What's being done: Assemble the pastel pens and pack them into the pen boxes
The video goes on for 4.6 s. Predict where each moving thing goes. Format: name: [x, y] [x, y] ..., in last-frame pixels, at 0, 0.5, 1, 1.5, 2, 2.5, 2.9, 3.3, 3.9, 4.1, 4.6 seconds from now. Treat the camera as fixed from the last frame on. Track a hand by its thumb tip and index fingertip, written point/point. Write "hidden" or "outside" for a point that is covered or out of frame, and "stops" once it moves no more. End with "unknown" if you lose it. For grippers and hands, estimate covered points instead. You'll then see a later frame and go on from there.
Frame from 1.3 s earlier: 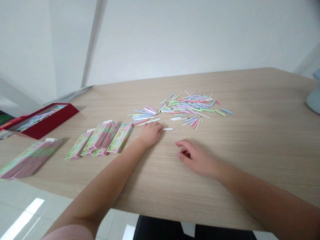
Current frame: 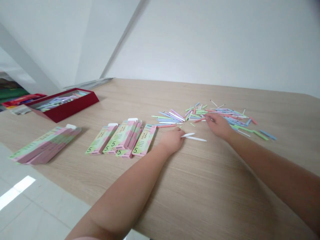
white pen: [186, 135] [186, 136] [188, 136] [191, 131] [209, 162] [208, 160] [208, 159] [206, 157] [213, 152] [215, 160] [216, 161]
pastel green pen: [158, 117] [157, 117] [164, 110] [217, 150] [230, 175] [230, 175] [230, 175] [230, 175] [223, 159] [224, 154] [219, 159]
thin white pen refill: hidden hidden hidden outside [310, 173] [304, 167] [248, 144] [238, 132] [238, 136] stops
left hand: [183, 137]/[183, 138] [183, 138]/[184, 137] [183, 138]/[183, 138] [194, 134]/[195, 133] [214, 166]/[213, 169] [214, 166]/[212, 166] [212, 163]/[212, 164] [207, 160]/[205, 160] [211, 164]/[217, 151] [206, 162]/[220, 158] [212, 162]/[216, 157]
right hand: [206, 117]/[202, 116] [158, 121]/[160, 117] [168, 112]/[167, 110] [230, 158]/[222, 152] [281, 186]/[297, 164] [291, 165]/[295, 154] [240, 144]/[240, 132] [233, 135]/[231, 124] [229, 164]/[226, 163] [232, 159]/[227, 158] [231, 162]/[217, 158]

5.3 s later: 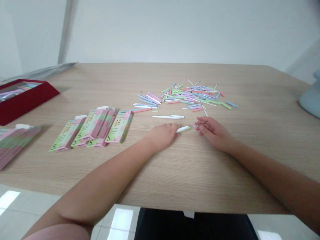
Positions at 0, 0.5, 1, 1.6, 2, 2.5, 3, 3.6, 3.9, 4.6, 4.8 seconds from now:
white pen: [182, 129] [162, 110] [166, 113] [158, 116] [156, 118] [154, 119] [149, 108] [168, 119] [159, 120] stops
pastel green pen: [186, 129] [165, 109] [169, 113] [160, 114] [157, 114] [154, 112] [149, 105] [170, 116] [161, 118] stops
coral pen: [142, 111] [142, 111] [142, 111] [142, 111] [142, 111] [142, 111] [179, 102] [166, 134] [164, 119] stops
left hand: [178, 135]/[175, 132] [167, 111]/[168, 120] [170, 121]/[174, 119] [164, 119]/[169, 113] [161, 117]/[166, 112] [160, 118]/[163, 115] [158, 112]/[158, 110] [178, 125]/[174, 129] [169, 116]/[172, 117] [168, 120]/[172, 116] [168, 120]/[172, 116]
right hand: [199, 127]/[196, 119] [165, 98]/[163, 96] [151, 102]/[151, 102] [151, 100]/[153, 103] [150, 104]/[151, 105] [146, 111]/[146, 111] [183, 96]/[185, 100] [172, 119]/[170, 122] [179, 101]/[176, 103] [160, 101]/[161, 100] [159, 99]/[158, 97]

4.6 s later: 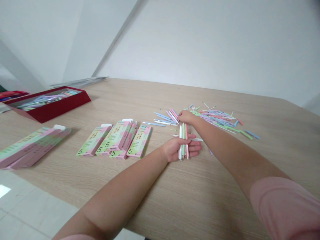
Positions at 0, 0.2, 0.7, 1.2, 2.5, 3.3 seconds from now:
white pen: [181, 141] [180, 141] [180, 142] [177, 138] [191, 144] [196, 146]
pastel green pen: [183, 140] [183, 140] [183, 141] hidden [195, 139] [201, 144]
coral pen: [186, 141] [187, 141] [187, 141] [180, 131] [198, 138] [200, 142]
pink pen: [175, 115] [175, 115] [178, 113] [201, 125] hidden [222, 152]
left hand: [192, 142]/[195, 138] [192, 142]/[195, 138] [192, 142]/[196, 138] [187, 131]/[186, 132] [203, 150]/[201, 152] [205, 162]/[202, 136]
right hand: [178, 119]/[179, 119] [178, 118]/[177, 116] [178, 119]/[180, 119] [206, 134]/[209, 137] unknown

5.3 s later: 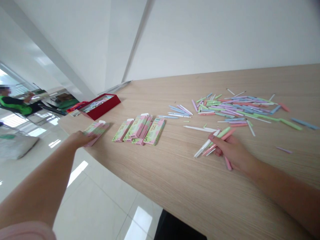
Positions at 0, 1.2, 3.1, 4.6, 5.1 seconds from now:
white pen: [206, 144] [206, 143] [206, 144] [214, 148] [218, 144]
pastel green pen: [218, 139] [217, 139] [218, 138] [219, 143] [222, 135]
coral pen: [222, 140] [221, 139] [221, 141] [225, 148] [226, 138]
pink and green pen box: [95, 131] [134, 147] hidden [97, 133] [97, 133]
left hand: [99, 133]/[87, 135] [135, 154]/[133, 135] unknown
right hand: [209, 136]/[213, 145] [208, 136]/[210, 142] [208, 137]/[210, 142] [204, 148]/[209, 145] [210, 137]/[212, 137]

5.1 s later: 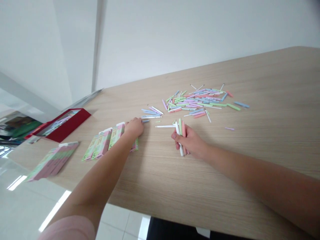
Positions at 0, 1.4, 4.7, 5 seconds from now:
coral pen: [184, 132] [187, 130] hidden [191, 136]
pastel blue pen: [143, 121] [179, 138] hidden hidden
pink and green pen box: [134, 141] [137, 153] [174, 134] [170, 140]
left hand: [144, 123]/[141, 122] [148, 174]/[150, 160] [173, 145]/[169, 129] [168, 149]/[168, 134]
right hand: [170, 135]/[175, 134] [175, 128]/[180, 137] unknown

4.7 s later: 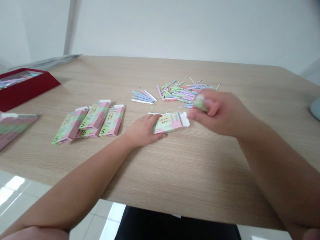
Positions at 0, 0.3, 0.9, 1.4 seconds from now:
coral pen: hidden [184, 129] [179, 135] [180, 135]
pink pen: hidden [183, 125] [178, 137] hidden
pink and green pen box: [167, 123] [162, 129] [159, 132] [158, 131]
left hand: [164, 135]/[163, 118] [158, 139]/[160, 123] [155, 141]/[162, 125] [155, 139]/[160, 125]

